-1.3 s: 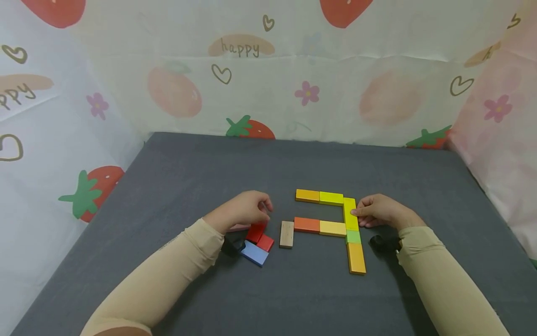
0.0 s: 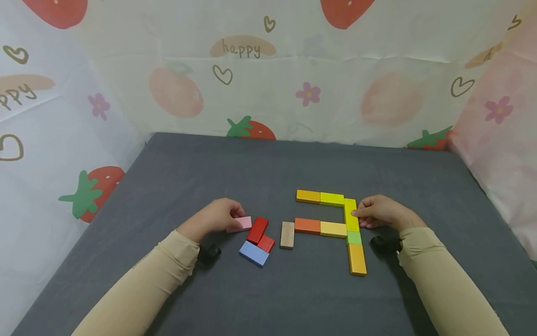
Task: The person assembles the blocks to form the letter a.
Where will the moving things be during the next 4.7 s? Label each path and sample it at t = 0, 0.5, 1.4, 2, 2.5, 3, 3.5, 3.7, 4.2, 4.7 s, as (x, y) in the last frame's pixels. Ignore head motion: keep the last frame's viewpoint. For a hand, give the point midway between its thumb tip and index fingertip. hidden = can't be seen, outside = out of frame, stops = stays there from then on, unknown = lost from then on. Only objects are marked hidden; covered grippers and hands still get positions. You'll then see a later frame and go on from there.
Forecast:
pink rectangular block: (239, 224) (239, 225) (238, 225) (239, 224) (244, 222) (260, 228) (273, 240) (277, 245) (285, 256) (286, 261)
left hand: (242, 219) (241, 220) (242, 217) (243, 214) (247, 212) (259, 218) (272, 229) (274, 235) (278, 245) (279, 249)

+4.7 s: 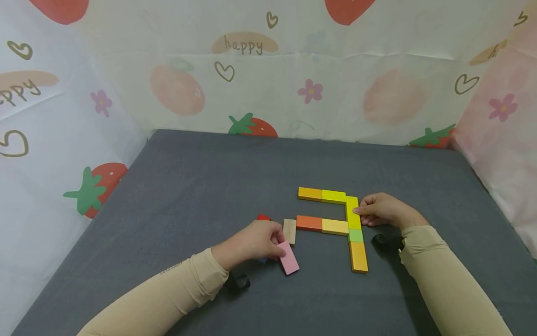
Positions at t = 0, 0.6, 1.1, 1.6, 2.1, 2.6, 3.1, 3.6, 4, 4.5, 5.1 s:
left hand: (280, 246) (281, 249) (280, 254) (280, 255) (282, 255) (278, 249) (259, 226) stops

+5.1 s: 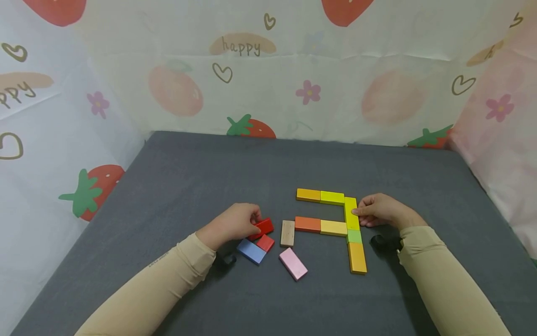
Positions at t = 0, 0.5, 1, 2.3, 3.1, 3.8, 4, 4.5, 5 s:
long red block: (262, 229) (268, 225) (292, 230) (325, 269) (323, 277) stops
left hand: (257, 224) (264, 220) (284, 225) (318, 259) (318, 266) (318, 267) (317, 264) (303, 245) (277, 232)

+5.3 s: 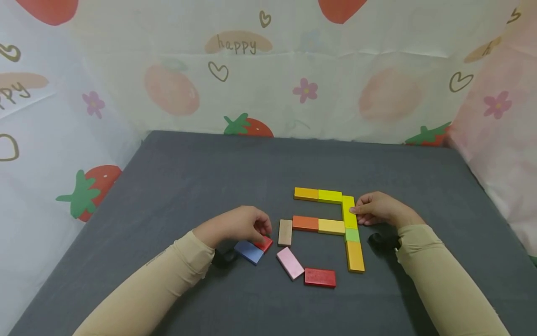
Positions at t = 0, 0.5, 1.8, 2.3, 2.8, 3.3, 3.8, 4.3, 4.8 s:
small red square block: (264, 244) (265, 243) (261, 240) (292, 228) (320, 238) (340, 257) (345, 271) (346, 276) (346, 277)
left hand: (265, 234) (262, 238) (263, 232) (289, 222) (315, 230) (333, 245) (337, 257) stops

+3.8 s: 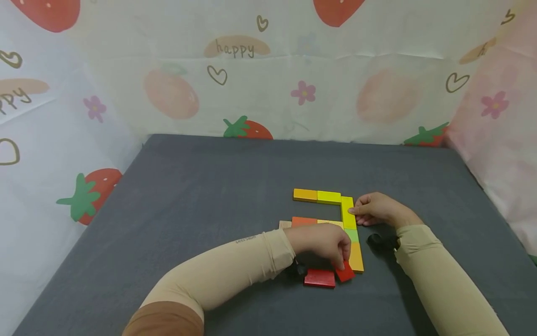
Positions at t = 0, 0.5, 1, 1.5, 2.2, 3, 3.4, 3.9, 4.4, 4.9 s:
left hand: (336, 258) (336, 262) (335, 262) (332, 256) (312, 237) (268, 229) (250, 236) (243, 245) stops

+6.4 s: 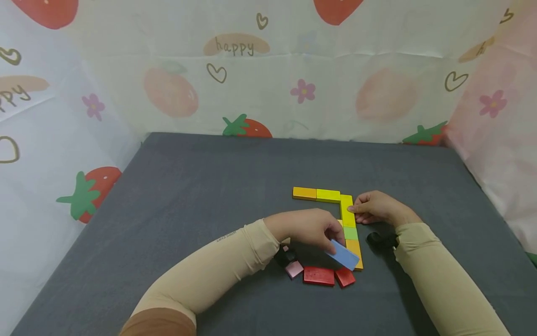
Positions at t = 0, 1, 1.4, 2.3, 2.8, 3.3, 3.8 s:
blue rectangular block: (343, 255) (370, 276) (371, 275) (376, 286) stops
left hand: (331, 246) (358, 264) (357, 264) (355, 271) (354, 268) (332, 243) (287, 208)

